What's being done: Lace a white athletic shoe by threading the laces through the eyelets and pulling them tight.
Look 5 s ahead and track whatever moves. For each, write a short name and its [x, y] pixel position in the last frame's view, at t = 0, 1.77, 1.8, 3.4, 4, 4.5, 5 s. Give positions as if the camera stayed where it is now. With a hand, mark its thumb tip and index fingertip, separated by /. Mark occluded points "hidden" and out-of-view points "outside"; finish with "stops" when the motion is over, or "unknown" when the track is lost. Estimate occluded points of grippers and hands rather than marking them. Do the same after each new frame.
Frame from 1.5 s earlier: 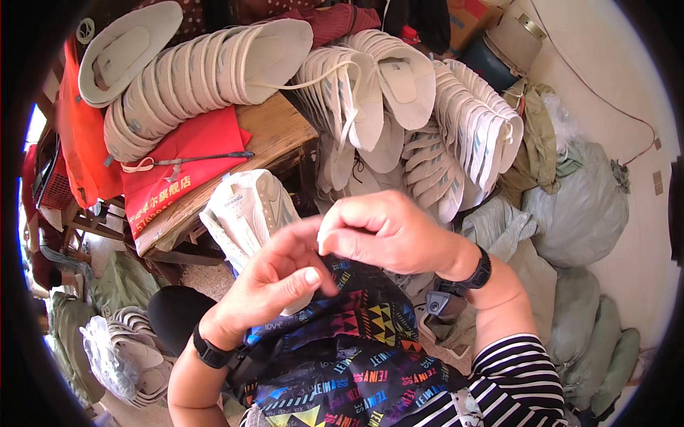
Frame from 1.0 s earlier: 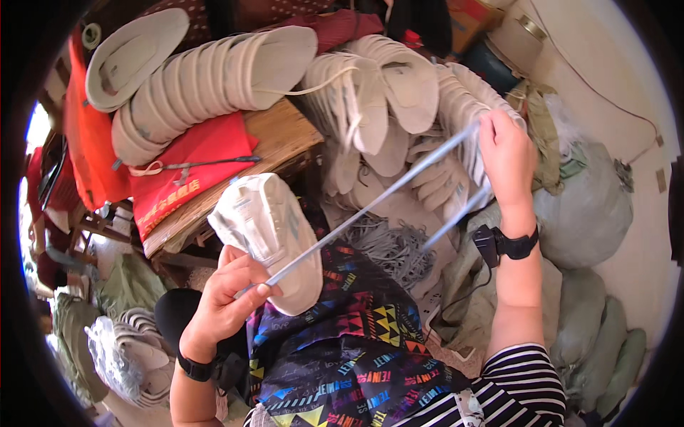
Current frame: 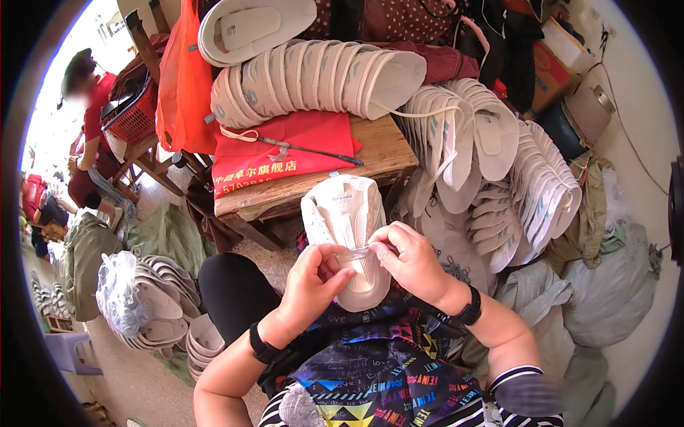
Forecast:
left hand: [349, 269]/[344, 255] [355, 273]/[348, 247] [355, 273]/[347, 247] [105, 333]/[109, 333] [310, 251]/[317, 249] [332, 258]/[330, 268] [336, 262]/[332, 261]
right hand: [373, 248]/[374, 241] [367, 248]/[372, 243] [368, 247]/[373, 242] [558, 273]/[555, 276] [402, 237]/[395, 230] [386, 237]/[383, 244] [383, 246]/[384, 245]

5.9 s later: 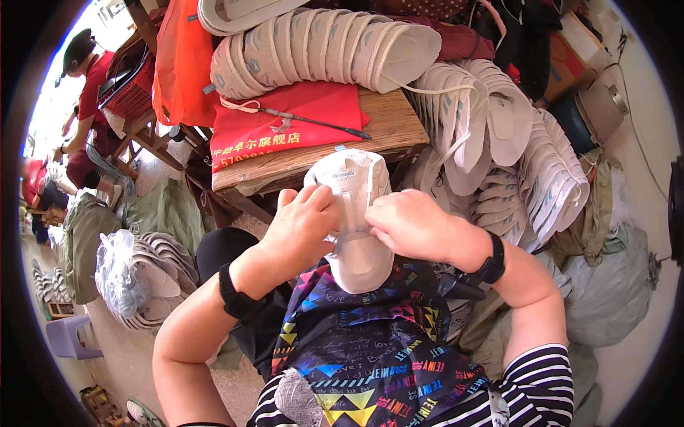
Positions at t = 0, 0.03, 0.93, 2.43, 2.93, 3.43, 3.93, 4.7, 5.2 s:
light blue shoelace: [351, 235] [350, 235] [354, 231] [353, 229] [356, 217] [369, 215] [364, 217] [351, 205] [348, 201]
left hand: [327, 243]/[330, 230] [329, 242]/[331, 230] [327, 241]/[331, 229] [326, 234]/[325, 227] [342, 211]/[329, 216] [362, 217]/[359, 177] [359, 199]/[355, 178] [348, 161]/[345, 145] [340, 159]/[334, 129]
right hand: [374, 230]/[381, 224] [377, 232]/[383, 225] [380, 229]/[370, 210] [332, 218]/[331, 212] [346, 173]/[351, 159] [382, 231]/[383, 215] [380, 225]/[386, 214] [365, 147]/[357, 150] [347, 132]/[344, 138]

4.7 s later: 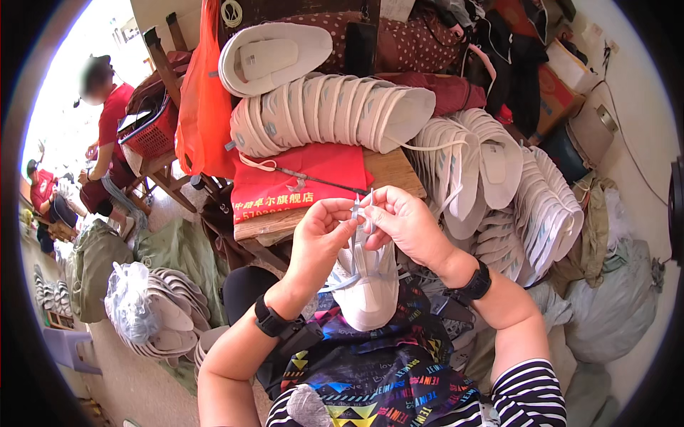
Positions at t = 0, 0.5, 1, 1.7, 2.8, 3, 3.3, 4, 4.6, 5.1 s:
light blue shoelace: [358, 256] [356, 253] [411, 153] [344, 256] [339, 248] [337, 243] [326, 236] [347, 267] [362, 270] [362, 267]
left hand: [355, 219]/[353, 205] [348, 216]/[342, 191] [373, 255]/[390, 264] [315, 212]/[331, 234] [278, 172]/[316, 191] [269, 172]/[308, 185] [248, 182]/[278, 197] [165, 248]/[170, 246] [119, 270]/[120, 270] [116, 253]/[116, 235]
right hand: [369, 207]/[362, 209] [354, 195]/[351, 200] unknown

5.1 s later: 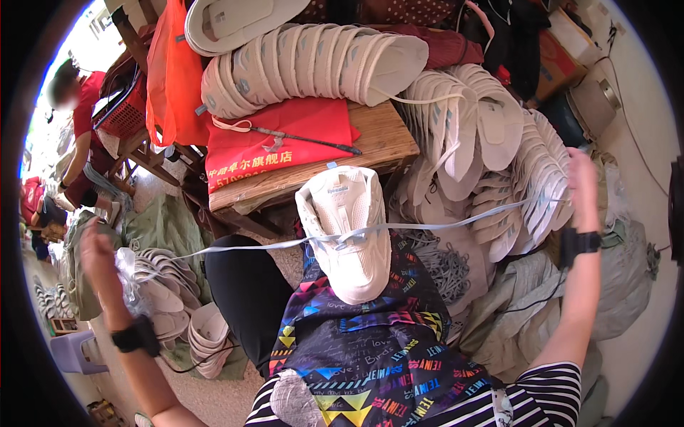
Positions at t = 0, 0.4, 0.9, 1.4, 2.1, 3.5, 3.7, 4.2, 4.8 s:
white athletic shoe upper: [346, 233] [346, 233] [346, 233] [347, 232] [348, 234] [351, 235] [348, 234] [348, 247] [348, 247]
light blue shoelace: [348, 236] [347, 238] [345, 241] [343, 247] [346, 242] [344, 247] [343, 246] [339, 247] [365, 174]
left hand: [100, 240]/[99, 222] [309, 235]/[315, 238] [326, 247]/[318, 246] [304, 243]/[318, 254] [323, 258]/[327, 256] [330, 246]/[323, 240] [332, 237]/[325, 234] [330, 184]/[329, 181] [362, 181]/[383, 212]
right hand: [574, 152]/[567, 148] [387, 217]/[380, 223] [378, 234]/[380, 239] [376, 240]/[385, 238] [378, 232]/[375, 219] [361, 220]/[354, 217] [361, 220]/[355, 218] [343, 210]/[337, 208] outside

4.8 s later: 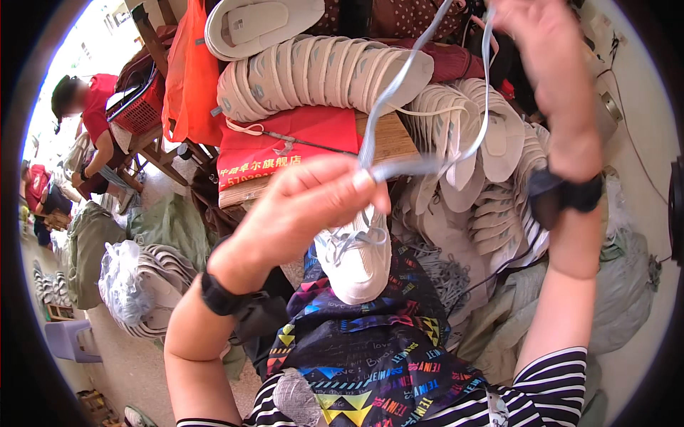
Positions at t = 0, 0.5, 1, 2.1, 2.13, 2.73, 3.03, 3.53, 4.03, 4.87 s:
light blue shoelace: [369, 171] [345, 212] [391, 218] [336, 209] [335, 208] [340, 211] [343, 210] [342, 219] [341, 228] [352, 231]
left hand: [367, 177]/[385, 208] [326, 126]/[355, 145] [335, 147]/[381, 151] [326, 123]/[359, 140] [326, 123]/[358, 140] [316, 122]/[351, 139] [325, 115]/[358, 134] [315, 82]/[355, 92] [168, 200]/[173, 197] [89, 209]/[94, 199]
right hand: [508, 6]/outside [380, 250]/[376, 240] [376, 235]/[383, 228] [340, 256]/[345, 251] [340, 259]/[345, 254] [354, 257]/[356, 254] [340, 251]/[340, 241] [345, 238]/[347, 237] [454, 135]/[462, 160] [576, 160]/[570, 154]

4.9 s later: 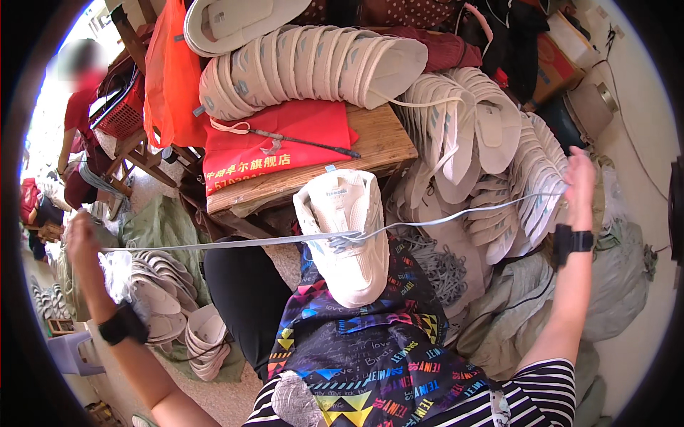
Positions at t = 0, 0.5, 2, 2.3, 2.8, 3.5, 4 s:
light blue shoelace: [347, 238] [342, 237] [335, 237] [335, 239] [334, 242] [319, 233] [326, 237]
left hand: [77, 225]/[80, 214] [281, 242]/[288, 228] [152, 256]/[154, 251] [128, 289]/[126, 281] [267, 238]/[274, 233] [317, 245]/[317, 253] [325, 239]/[320, 250]
right hand: [574, 151]/[568, 145] [384, 219]/[380, 221] [376, 228]/[366, 218] [362, 227]/[362, 226] [327, 208]/[331, 203] [331, 232]/[324, 227] [332, 235]/[324, 228]

